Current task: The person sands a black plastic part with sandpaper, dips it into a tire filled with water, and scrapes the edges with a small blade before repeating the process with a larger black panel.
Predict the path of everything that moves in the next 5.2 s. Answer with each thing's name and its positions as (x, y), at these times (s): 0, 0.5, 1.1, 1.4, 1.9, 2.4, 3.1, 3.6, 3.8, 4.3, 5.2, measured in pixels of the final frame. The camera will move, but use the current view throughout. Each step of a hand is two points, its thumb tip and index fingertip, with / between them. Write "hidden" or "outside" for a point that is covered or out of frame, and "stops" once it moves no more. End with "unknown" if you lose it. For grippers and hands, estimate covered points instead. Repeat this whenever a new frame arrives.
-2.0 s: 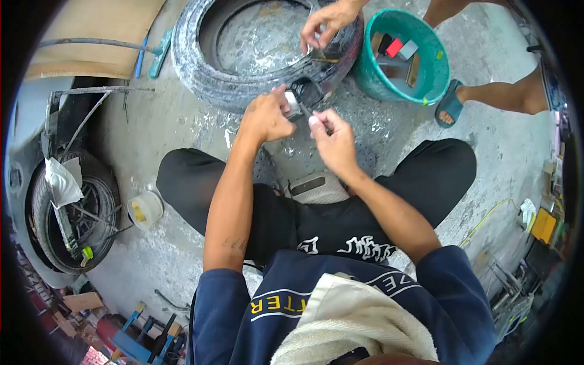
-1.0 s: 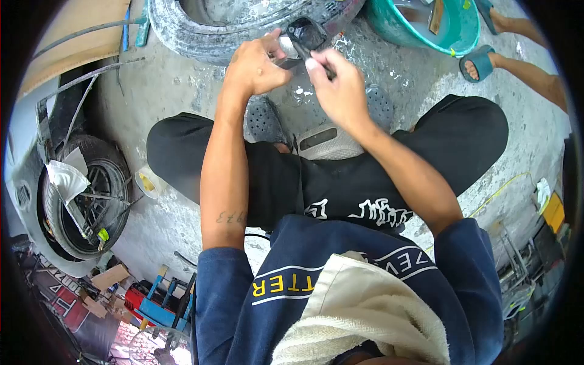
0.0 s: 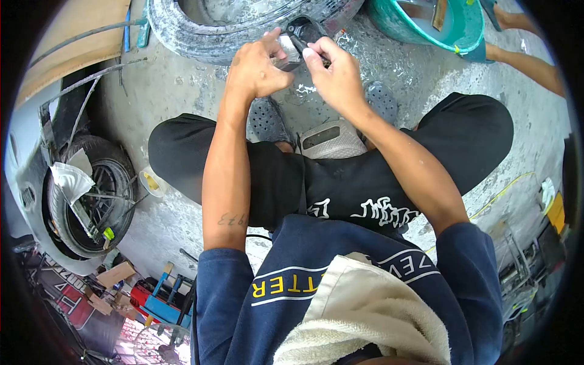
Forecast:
black plastic mirror housing: (297, 38) (299, 39) (298, 38) (299, 35) (298, 36) (272, 33) (313, 30) (331, 30) (322, 34) (327, 33) (295, 34)
folded dark sandpaper: (301, 47) (302, 50) (299, 51) (292, 60) (292, 58) (321, 70) (331, 106) (337, 121) (335, 121) (333, 118) hidden
left hand: (283, 74)/(277, 60) (285, 75)/(276, 59) (284, 71)/(277, 54) (284, 68)/(276, 52) (285, 71)/(276, 55) (275, 53)/(259, 22) (261, 80)/(284, 41) (276, 98)/(301, 62) (276, 101)/(297, 63) (251, 87)/(260, 42) (285, 61)/(285, 45)
right hand: (306, 53)/(310, 52) (308, 57)/(310, 57) (303, 59)/(307, 59) (299, 67)/(302, 64) (300, 63)/(303, 65) (329, 76)/(320, 41) (353, 124)/(326, 72) (356, 137)/(337, 84) (352, 136)/(333, 84) (350, 131)/(327, 84) (423, 9)/(421, 2)

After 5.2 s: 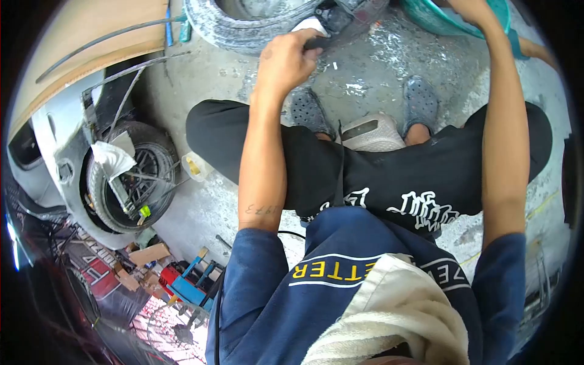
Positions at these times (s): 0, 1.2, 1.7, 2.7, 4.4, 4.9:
black plastic mirror housing: (324, 25) (335, 19) (335, 25) (294, 25) (259, 35) (255, 36)
folded dark sandpaper: hidden (343, 29) (342, 36) (350, 4) (325, 10) (323, 9)
left hand: (317, 50)/(316, 36) (329, 44)/(318, 29) (329, 48)/(323, 36) (304, 9)/outside outside outside
right hand: outside (346, 33)/(348, 36) (352, 42)/(352, 44) (355, 7)/outside (333, 13)/(329, 2) (329, 14)/(327, 3)

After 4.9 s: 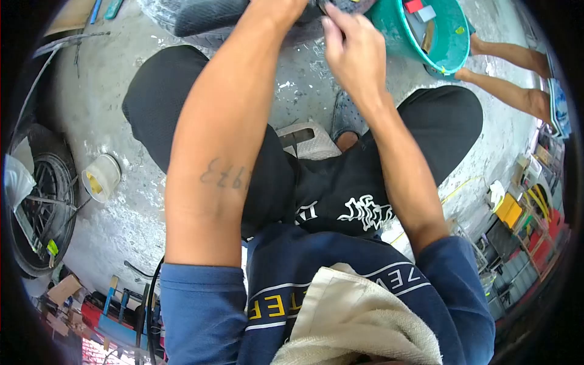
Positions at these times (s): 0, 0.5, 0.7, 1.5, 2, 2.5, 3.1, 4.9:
black plastic mirror housing: (214, 15) (214, 13) (213, 14) (215, 11) (214, 8) (217, 1) outside hidden
folded dark sandpaper: (323, 8) (319, 2) (321, 3) (320, 1) (323, 2) (336, 34) hidden hidden
right hand: (330, 16)/(330, 3) (333, 17)/(331, 5) (330, 16)/(328, 2) (326, 10)/(326, 0) (327, 9)/outside (347, 43)/(347, 29) (401, 21)/(386, 1) unknown

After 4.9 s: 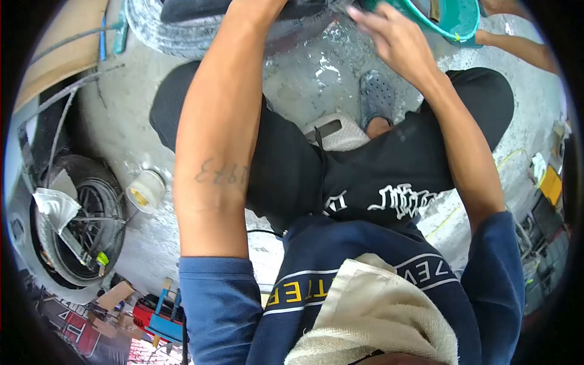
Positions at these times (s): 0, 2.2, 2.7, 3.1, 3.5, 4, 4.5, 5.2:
black plastic mirror housing: hidden (200, 15) outside outside outside outside (102, 71) (196, 7)
folded dark sandpaper: hidden (355, 17) (368, 35) (355, 24) (382, 12) (395, 48) (400, 9) outside

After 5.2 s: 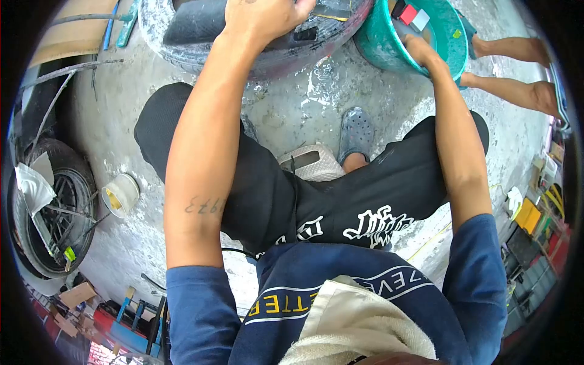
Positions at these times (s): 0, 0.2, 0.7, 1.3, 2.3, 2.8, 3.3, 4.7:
black plastic mirror housing: (205, 20) (208, 22) (228, 19) (237, 26) hidden hidden (226, 21) (232, 15)
folded dark sandpaper: (399, 20) (401, 14) (325, 38) (321, 41) (327, 44) (329, 34) (330, 42) (331, 42)
right hand: (400, 47)/(396, 42) (411, 23)/(408, 11) (337, 52)/(328, 37) (337, 50)/(322, 33) (351, 62)/(330, 41) (343, 50)/(318, 33) (345, 59)/(321, 37) (343, 66)/(322, 43)

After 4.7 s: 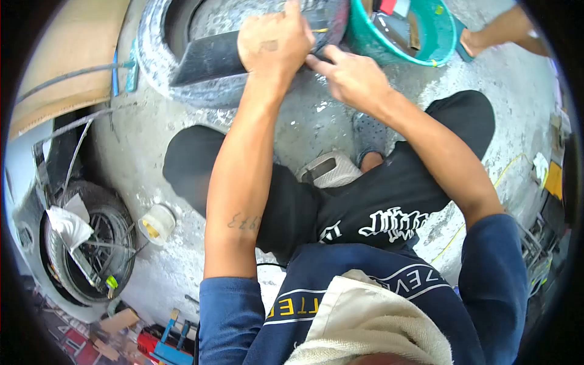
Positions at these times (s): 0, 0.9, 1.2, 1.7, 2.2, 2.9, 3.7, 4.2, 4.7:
black plastic mirror housing: (221, 55) (214, 55) (211, 55) (225, 58) (214, 66) (211, 66) (210, 64) (211, 61) (205, 69)
folded dark sandpaper: (317, 57) (305, 52) (308, 53) (315, 55) (313, 56) (310, 57) (311, 56) (312, 54) (383, 9)
left hand: (294, 14)/(291, 10) (284, 13)/(284, 6) (287, 18)/(283, 9) (294, 20)/(288, 14) (289, 28)/(280, 19) (271, 19)/(268, 12) (274, 17)/(270, 9) (276, 16)/(272, 8) (271, 17)/(267, 10)
right hand: (333, 76)/(309, 59) (320, 72)/(297, 52) (320, 72)/(296, 53) (331, 71)/(305, 55) (321, 78)/(302, 66) (321, 79)/(305, 64) (328, 76)/(301, 55) (332, 72)/(303, 53) (397, 21)/(383, 7)

